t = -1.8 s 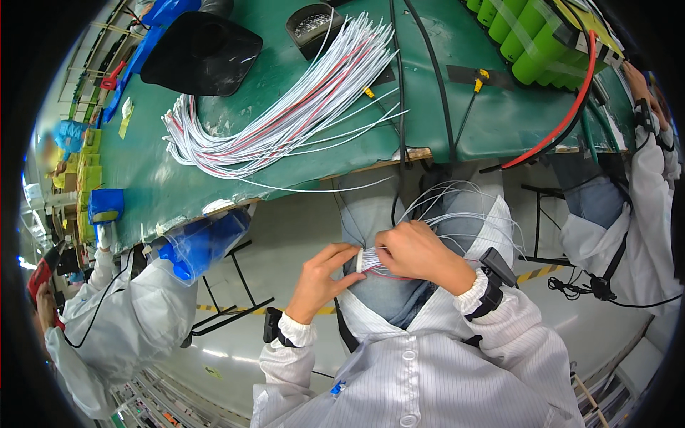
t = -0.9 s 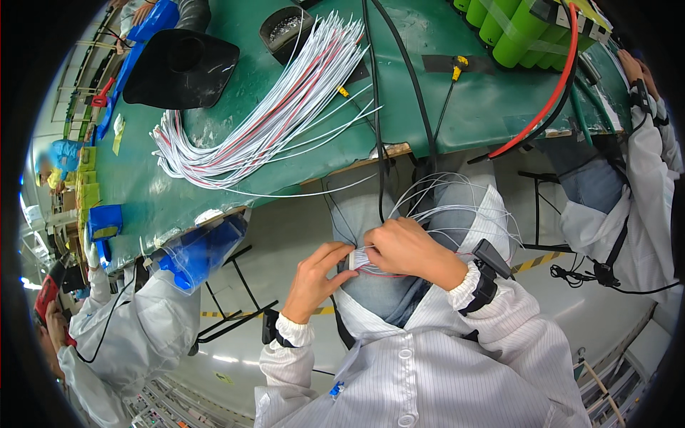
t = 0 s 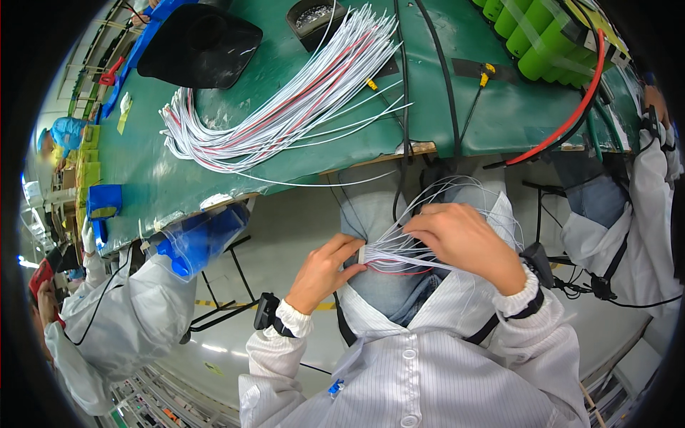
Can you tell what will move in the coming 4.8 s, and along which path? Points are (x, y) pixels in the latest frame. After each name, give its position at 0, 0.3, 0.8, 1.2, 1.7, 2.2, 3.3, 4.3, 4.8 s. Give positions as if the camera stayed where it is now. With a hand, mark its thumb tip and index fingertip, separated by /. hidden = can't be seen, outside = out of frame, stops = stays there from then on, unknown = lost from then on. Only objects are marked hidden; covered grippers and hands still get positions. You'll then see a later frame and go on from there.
white wire harness with connector: (402, 248) (405, 247) (411, 248) (417, 249) (416, 245) stops
green-handled wire cutters: (599, 120) (599, 120) (599, 120) (599, 120) (599, 120) (599, 120) (502, 291) (489, 287) (500, 282)
left hand: (362, 269)/(362, 244) (365, 268)/(364, 243) (363, 269)/(363, 246) (366, 270)/(366, 243) (483, 267)/(478, 235) (477, 255)/(477, 251) (466, 250)/(465, 250) (463, 262)/(465, 262) (461, 259)/(463, 260)
right hand: (421, 234)/(414, 231) (450, 237)/(445, 235) (484, 235)/(484, 232) (489, 242)/(488, 239) (488, 250)/(489, 243) (580, 242)/(582, 237) (509, 320)/(491, 290) (491, 316)/(480, 284) (483, 296)/(486, 288)

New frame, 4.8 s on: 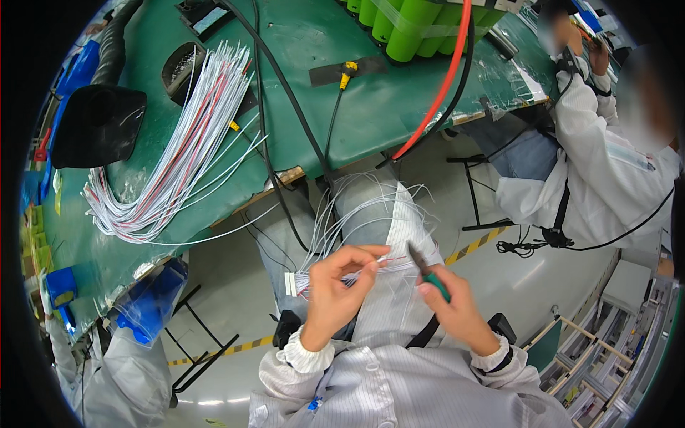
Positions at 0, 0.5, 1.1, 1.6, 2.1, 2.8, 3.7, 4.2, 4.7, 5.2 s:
white wire harness with connector: (330, 262) (337, 261) (323, 267) (322, 272) (321, 273) (327, 266) (324, 270) (327, 271) (329, 279) (331, 280)
green-handled wire cutters: (428, 275) (529, 107) (497, 84) stops
left hand: (377, 265)/(379, 265) (203, 270)/(206, 262) (194, 275)/(202, 273) (192, 284)/(200, 282) (223, 283)/(216, 269) (296, 266)/(271, 256) (285, 269)/(277, 260) (290, 285)/(278, 260) (297, 295)/(280, 265) (297, 294)/(281, 261)
right hand: (415, 292)/(418, 283) (520, 121)/(530, 100) (317, 266)/(316, 257) (311, 287)/(314, 285) (309, 284)/(312, 282) (309, 280)/(310, 275) (312, 278)/(316, 272) (306, 273)/(307, 269) stops

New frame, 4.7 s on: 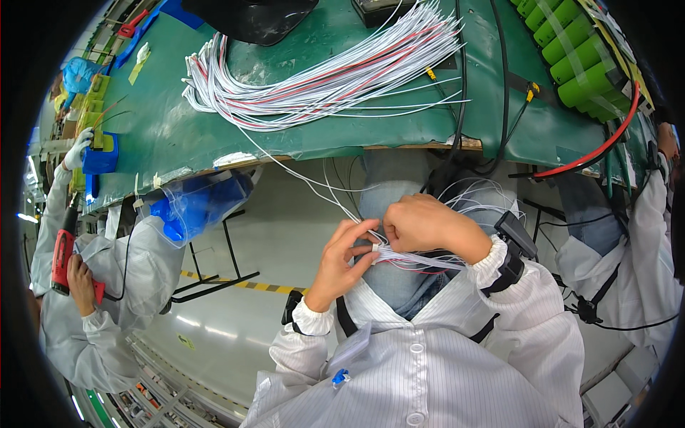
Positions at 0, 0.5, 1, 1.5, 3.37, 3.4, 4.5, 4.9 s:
white wire harness with connector: (415, 255) (415, 256) (418, 253) (418, 257) (417, 254) (417, 253) (429, 250) (430, 252)
left hand: (375, 257)/(378, 221) (377, 256)/(377, 218) (381, 259)/(382, 221) (384, 258)/(384, 218) (373, 269)/(384, 241) (373, 269)/(384, 241) (376, 264)/(385, 237) (372, 271)/(385, 238)
right hand: (398, 240)/(399, 239) (394, 240)/(399, 237) (402, 253)/(407, 247) (401, 247)/(405, 245) (408, 251)/(408, 247) (408, 250)/(408, 246) (512, 258)/(513, 251) (513, 259)/(512, 256)

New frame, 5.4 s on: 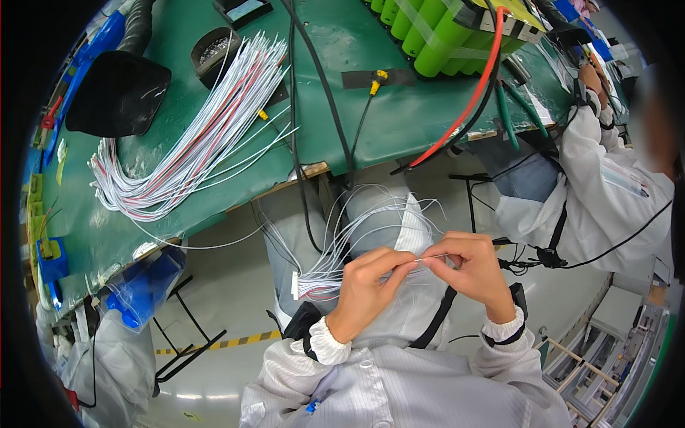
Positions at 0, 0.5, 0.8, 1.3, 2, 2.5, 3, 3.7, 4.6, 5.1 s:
white wire harness with connector: (340, 270) (345, 267) (345, 269) (343, 268) (340, 270) (341, 269) (354, 274) (341, 270) (342, 260) (342, 268)
green-handled wire cutters: (511, 104) (511, 104) (546, 129) (436, 292) (434, 290) (435, 289) (542, 154) (518, 99) stops
left hand: (413, 267)/(412, 258) (401, 263)/(400, 259) (396, 259)/(394, 263) (398, 268)/(391, 273) (400, 276)/(393, 280) (399, 279)/(396, 280) (229, 266)/(233, 265) (221, 239)/(223, 239) (249, 266)/(241, 251) (286, 265)/(291, 256)
right hand: (428, 263)/(427, 259) (505, 122)/(527, 84) (540, 145)/(540, 114) (444, 320)/(425, 290) (442, 316)/(422, 291) (427, 305)/(429, 300) (523, 164)/(536, 134) (306, 288)/(305, 261) (308, 280)/(307, 263) (309, 280)/(317, 264)

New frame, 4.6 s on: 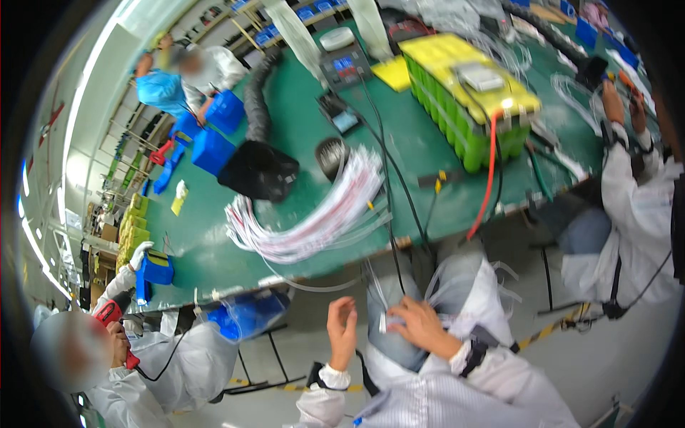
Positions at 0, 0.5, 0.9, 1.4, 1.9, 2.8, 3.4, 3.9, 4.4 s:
left hand: (345, 313)/(340, 302) (375, 316)/(380, 309) (379, 301)/(381, 296) (391, 330)/(389, 307) (387, 330)/(387, 309) (391, 337)/(387, 316) stops
right hand: (391, 329)/(392, 315) (392, 329)/(400, 317) (398, 314)/(406, 303) (398, 321)/(405, 311) (403, 318)/(402, 311) (445, 315)/(438, 312) (411, 312)/(411, 309) (406, 308)/(409, 306) (405, 307)/(408, 305)

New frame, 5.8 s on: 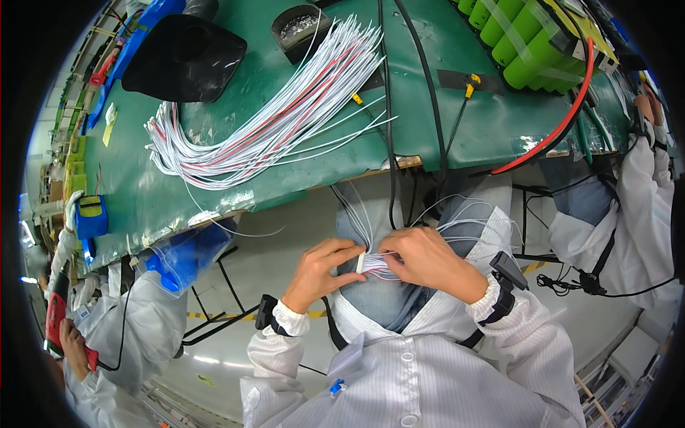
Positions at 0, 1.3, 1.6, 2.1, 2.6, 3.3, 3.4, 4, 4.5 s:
white wire harness with connector: (402, 259) (411, 256) (415, 256) (413, 256) (408, 257) (409, 257) (411, 257) (424, 257) (423, 250)
left hand: (363, 278)/(362, 250) (363, 278)/(358, 250) (362, 277)/(358, 251) (360, 276)/(356, 250) (362, 278)/(360, 250) (363, 278)/(360, 250) (364, 276)/(361, 250) (404, 294)/(403, 250) (493, 253)/(490, 250)
right hand: (391, 259)/(388, 253) (471, 249)/(470, 246) (482, 247)/(484, 242) (503, 246)/(504, 240) (507, 249)/(508, 244) (509, 249)/(510, 244) (511, 250)/(510, 245) (510, 256)/(511, 250) (544, 231)/(549, 214)

